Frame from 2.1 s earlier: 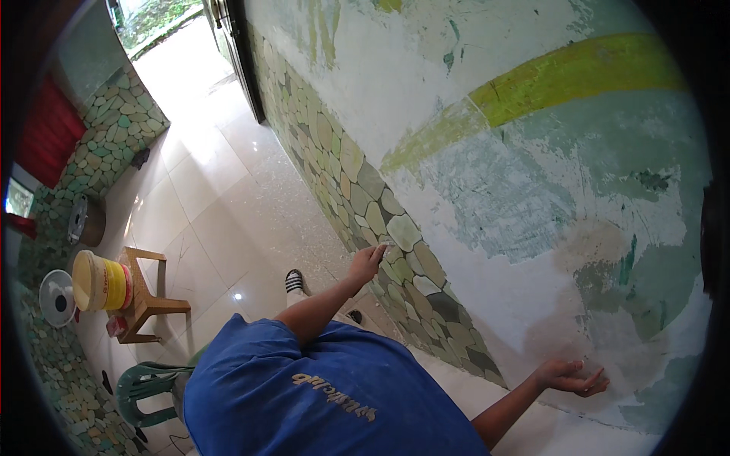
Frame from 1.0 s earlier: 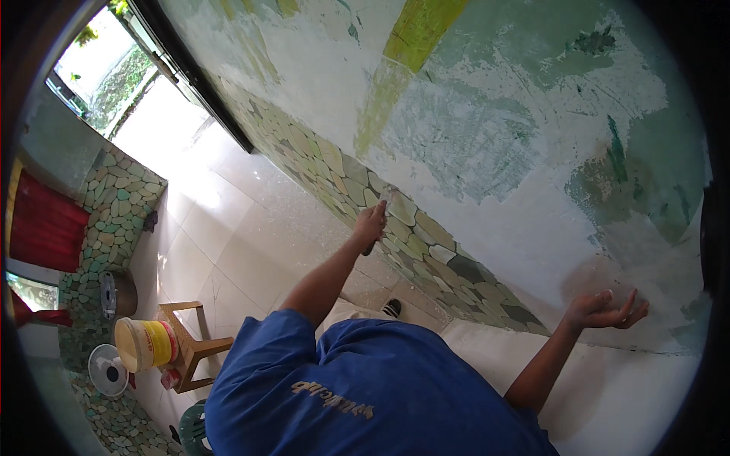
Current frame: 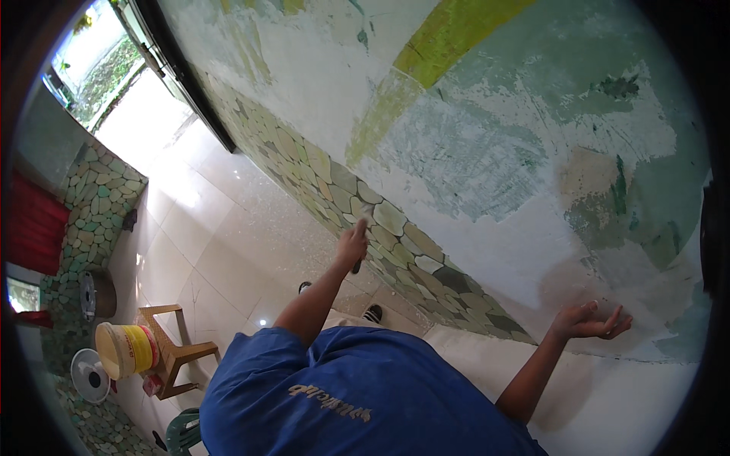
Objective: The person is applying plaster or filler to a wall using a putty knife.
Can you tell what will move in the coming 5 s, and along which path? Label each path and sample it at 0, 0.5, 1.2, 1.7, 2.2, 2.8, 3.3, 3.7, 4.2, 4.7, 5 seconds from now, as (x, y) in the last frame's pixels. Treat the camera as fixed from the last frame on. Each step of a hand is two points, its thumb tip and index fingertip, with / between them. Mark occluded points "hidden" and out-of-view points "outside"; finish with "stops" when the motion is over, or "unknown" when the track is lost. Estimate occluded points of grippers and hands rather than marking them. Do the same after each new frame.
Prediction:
metal putty knife with dark handle: (360, 242) (360, 249) (377, 214) (379, 213) (375, 220) (377, 205) (377, 193) (361, 225) (361, 237) (381, 211) (369, 233)
left hand: (365, 216)/(367, 239) (364, 222)/(365, 246) (378, 198)/(378, 223) (382, 196)/(380, 222) (379, 200)/(377, 225) (380, 187)/(379, 213) (378, 176)/(379, 204) (367, 196)/(367, 222) (362, 211)/(365, 239) (383, 193)/(383, 218) (380, 221)/(372, 236)

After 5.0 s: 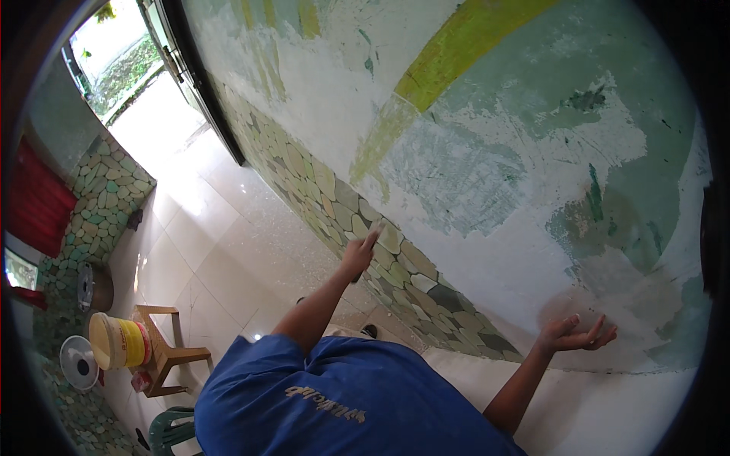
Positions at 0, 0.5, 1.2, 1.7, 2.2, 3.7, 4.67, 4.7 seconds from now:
metal putty knife with dark handle: (368, 249) (368, 245) (380, 231) (378, 233) (383, 228) (380, 228) (370, 243) (376, 234)
left hand: (380, 238)/(371, 252) (379, 224)/(375, 246) (387, 218)/(380, 242) (388, 220)/(380, 244) (394, 217)/(386, 239) (387, 214)/(381, 242) stops

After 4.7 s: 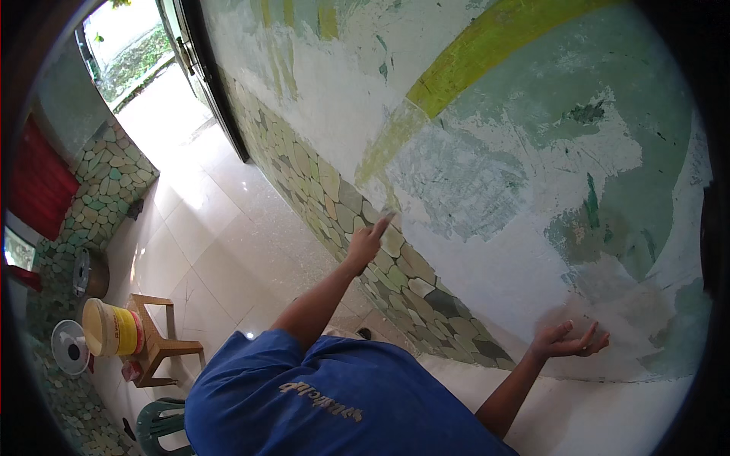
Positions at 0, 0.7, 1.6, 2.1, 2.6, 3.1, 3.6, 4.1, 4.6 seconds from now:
metal putty knife with dark handle: (374, 236) (381, 228) (386, 223) (389, 220) (390, 215) (385, 221) (386, 221) (369, 245) (364, 241)
left hand: (385, 220)/(377, 244) (392, 213)/(383, 239) (393, 211)/(384, 236) (397, 212)/(388, 231) (396, 202)/(388, 229) (397, 209)/(385, 232) (395, 198)/(390, 227) (378, 215)/(376, 245) (378, 213)/(373, 236)

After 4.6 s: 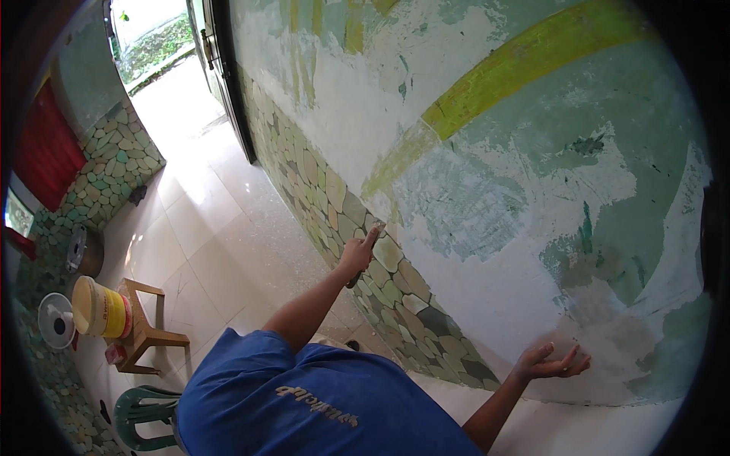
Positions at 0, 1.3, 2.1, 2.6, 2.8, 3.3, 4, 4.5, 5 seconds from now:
metal putty knife with dark handle: (365, 253) (387, 205) (364, 283) (367, 281) (379, 269) (380, 268) (401, 257) (405, 256) (408, 264)
left hand: (382, 227)/(373, 249) (393, 175)/(390, 210) (328, 252)/(338, 259) (245, 213)/(255, 220) (250, 209)/(260, 216) (250, 213)/(260, 220) (245, 219)/(255, 226) stops
right hand: (556, 344)/(579, 344) (543, 342)/(569, 344) (368, 275)/(358, 276) (376, 272)/(366, 274) (390, 259)/(379, 265) (393, 254)/(381, 263) (412, 246)/(397, 254) (416, 246)/(400, 253) (416, 253)/(401, 261)

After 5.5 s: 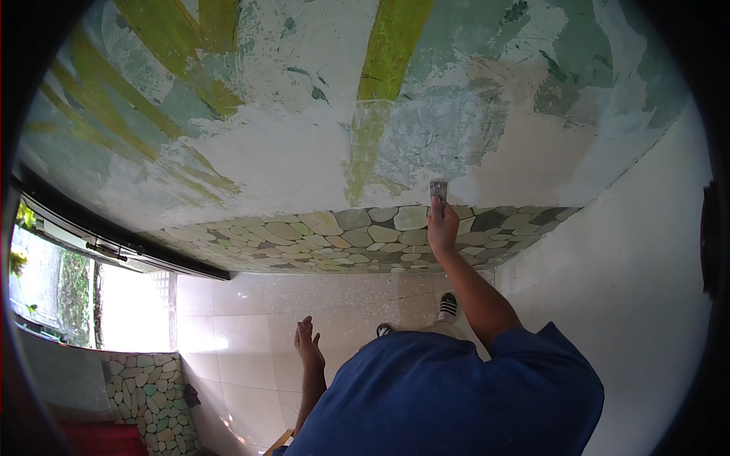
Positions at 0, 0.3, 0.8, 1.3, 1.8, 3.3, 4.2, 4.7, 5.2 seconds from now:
metal putty knife with dark handle: (438, 213) (441, 207) (441, 205) (428, 198) (430, 208) (436, 223) (429, 219) (432, 231) (433, 234)
right hand: (435, 201)/(432, 217) (436, 195)/(435, 211) (437, 191)/(434, 206) (424, 186)/(420, 199) (426, 195)/(425, 209) (434, 210)/(433, 225) (425, 208)/(426, 219) (430, 215)/(431, 229) (427, 213)/(430, 228)

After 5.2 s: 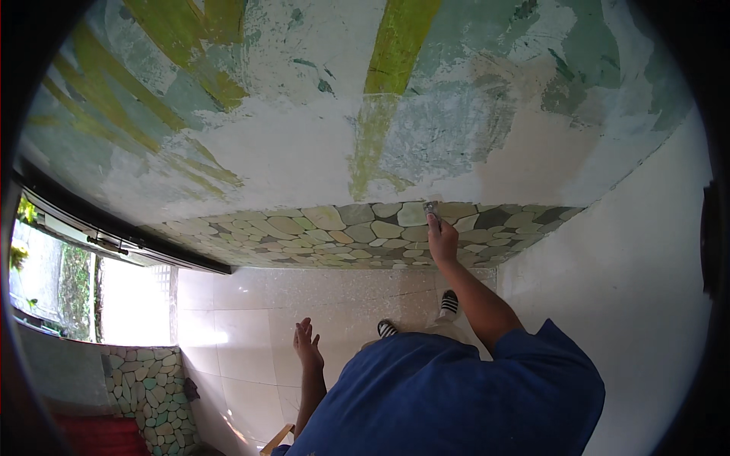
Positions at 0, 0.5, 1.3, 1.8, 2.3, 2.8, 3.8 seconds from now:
metal putty knife with dark handle: (436, 230) (431, 221) (423, 218) (436, 222) (438, 232) (441, 231) (443, 202)
right hand: (430, 209)/(433, 224) (424, 202)/(427, 216) (419, 202)/(419, 217) (433, 207)/(433, 222) (436, 209)/(436, 223) (440, 203)/(440, 219) (436, 187)/(439, 204)

